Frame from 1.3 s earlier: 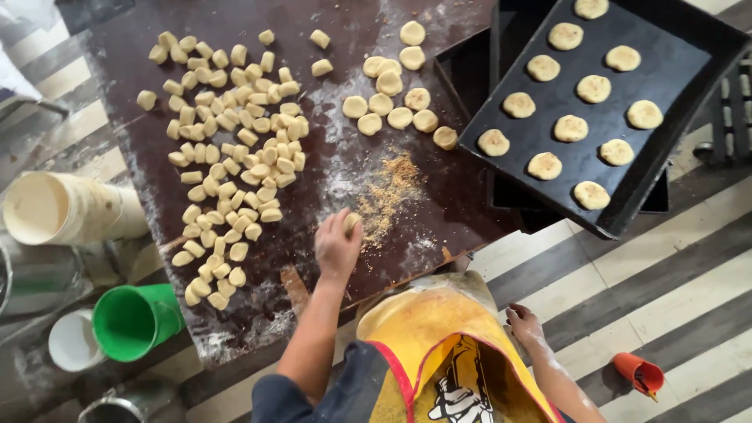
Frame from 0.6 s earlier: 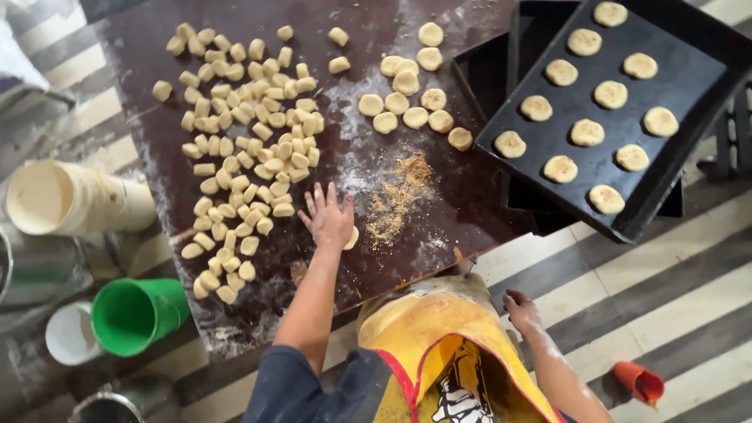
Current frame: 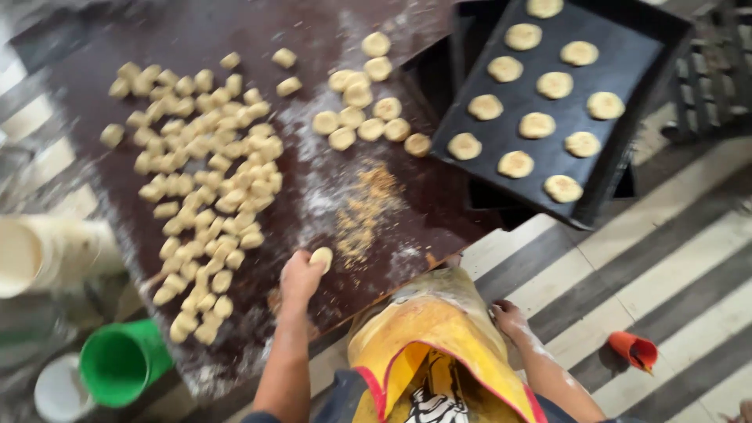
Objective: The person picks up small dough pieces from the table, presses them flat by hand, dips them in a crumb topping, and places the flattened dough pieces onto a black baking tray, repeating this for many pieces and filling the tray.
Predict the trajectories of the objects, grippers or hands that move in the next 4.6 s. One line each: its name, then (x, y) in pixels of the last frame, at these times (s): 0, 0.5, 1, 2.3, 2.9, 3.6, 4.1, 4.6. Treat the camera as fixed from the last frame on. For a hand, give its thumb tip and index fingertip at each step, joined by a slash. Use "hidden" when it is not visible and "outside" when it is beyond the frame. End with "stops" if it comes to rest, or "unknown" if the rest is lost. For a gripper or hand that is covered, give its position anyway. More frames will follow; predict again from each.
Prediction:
small pale dough piece: (321, 258) (502, 98) (566, 29) stops
small pale dough piece: (251, 240) (251, 240) hidden (319, 185) (283, 268) (300, 261) (290, 258) (586, 65)
left hand: (322, 261)/(310, 257) (530, 96)/(528, 81) (564, 82)/(578, 60) (317, 191)/(306, 175) (286, 268)/(269, 257) (291, 222)/(265, 209) (294, 257)/(285, 257) (588, 69)/(598, 50)
right hand: (492, 305)/(495, 300) (509, 303)/(510, 299) (544, 309)/(543, 309) (469, 318)/(475, 312) (479, 318)/(483, 314) (472, 301)/(476, 294) (480, 302)/(484, 297) (505, 318)/(508, 318)

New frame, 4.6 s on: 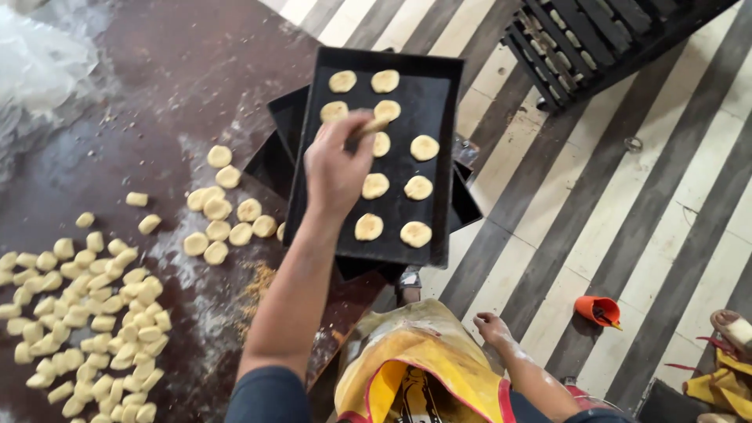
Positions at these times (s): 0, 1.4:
left hand: (369, 133)/(366, 119) (201, 342)/(195, 335)
right hand: (473, 316)/(478, 313) (435, 326)/(439, 315)

